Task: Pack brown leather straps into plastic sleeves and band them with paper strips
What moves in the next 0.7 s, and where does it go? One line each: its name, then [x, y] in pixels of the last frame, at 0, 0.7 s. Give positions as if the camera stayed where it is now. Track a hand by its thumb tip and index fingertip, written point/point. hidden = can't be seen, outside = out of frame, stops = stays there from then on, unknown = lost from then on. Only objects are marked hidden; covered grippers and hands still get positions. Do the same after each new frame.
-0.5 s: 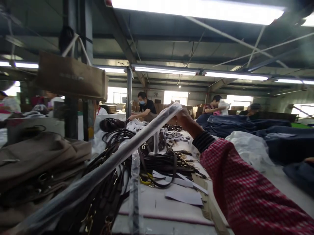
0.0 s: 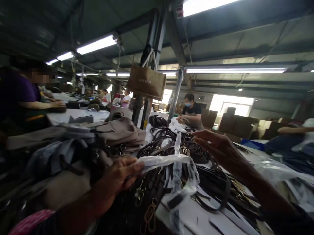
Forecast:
brown leather strap in plastic sleeve: [165, 163] [164, 178]
right hand: [194, 144]/[189, 141] [175, 172]/[168, 166]

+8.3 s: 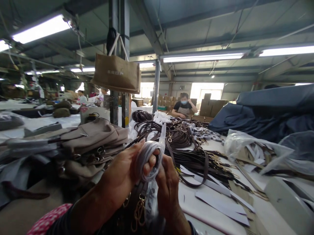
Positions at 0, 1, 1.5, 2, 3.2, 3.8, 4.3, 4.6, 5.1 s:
brown leather strap in plastic sleeve: [150, 160] [178, 173] [187, 192] [195, 207] [193, 196] [190, 191] [177, 167] [181, 168] [182, 170]
white paper strip: [222, 206] hidden hidden hidden hidden hidden [212, 199] [211, 197] [210, 197]
left hand: [145, 144]/[156, 153] [181, 190]/[177, 179] [182, 205]/[180, 200] [186, 206]/[189, 208] [194, 206]/[195, 201] [193, 197]/[191, 198] [180, 162]/[177, 165] [180, 163]/[183, 163] [180, 165]/[184, 163]
right hand: [156, 166]/[153, 160] [199, 191]/[182, 175] [215, 194]/[214, 202] unknown

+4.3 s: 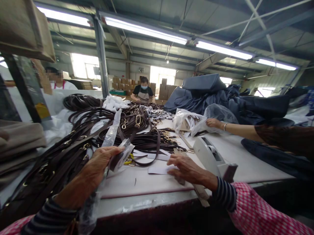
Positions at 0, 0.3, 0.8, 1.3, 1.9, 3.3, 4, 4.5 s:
brown leather strap in plastic sleeve: [123, 155] [131, 154] [132, 155] [134, 155] [132, 154] [138, 169] [136, 177] [136, 175]
white paper strip: [160, 169] [160, 168] [159, 167] [150, 157] [145, 165] [145, 172] [140, 171] [139, 169]
left hand: [125, 150]/[123, 153] [130, 149]/[132, 149] [129, 152]/[133, 149] [132, 151]/[134, 149] [132, 152]/[130, 158] [138, 175]/[143, 174] [133, 162]/[134, 169] [140, 173]/[139, 169]
right hand: [169, 171]/[170, 169] [170, 173]/[168, 174] [169, 166]/[169, 171] [156, 160]/[158, 165] [143, 166]/[147, 170] [145, 173]/[144, 179] [138, 167]/[140, 171] [138, 169]/[139, 166]

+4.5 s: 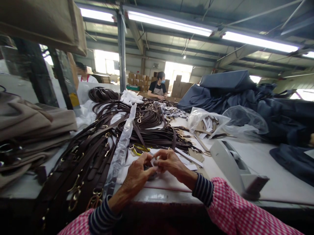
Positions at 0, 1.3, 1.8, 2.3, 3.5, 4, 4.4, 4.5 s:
brown leather strap in plastic sleeve: [152, 168] [153, 167] [149, 155] [147, 165] [150, 162] [150, 162] [148, 160] [147, 159]
white paper strip: [155, 163] [159, 166] hidden hidden [153, 163] [153, 164] [150, 161] [149, 161]
left hand: [156, 167]/[155, 163] [159, 168]/[158, 172] unknown
right hand: [155, 164]/[155, 161] [158, 162]/[159, 167] [154, 167]/[152, 167] [155, 167]/[150, 166] [261, 165]/[260, 171] [268, 167]/[271, 174] [273, 183]/[275, 196] [269, 185]/[275, 198]

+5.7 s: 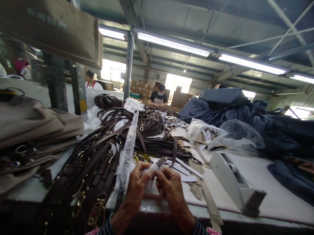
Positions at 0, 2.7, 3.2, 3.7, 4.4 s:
brown leather strap in plastic sleeve: [127, 157] [127, 157] [127, 160] [132, 149] [145, 153]
right hand: [156, 169]/[158, 180] [171, 175]/[169, 175] [173, 166]/[173, 171] [141, 159]/[135, 144] [160, 125]/[155, 122]

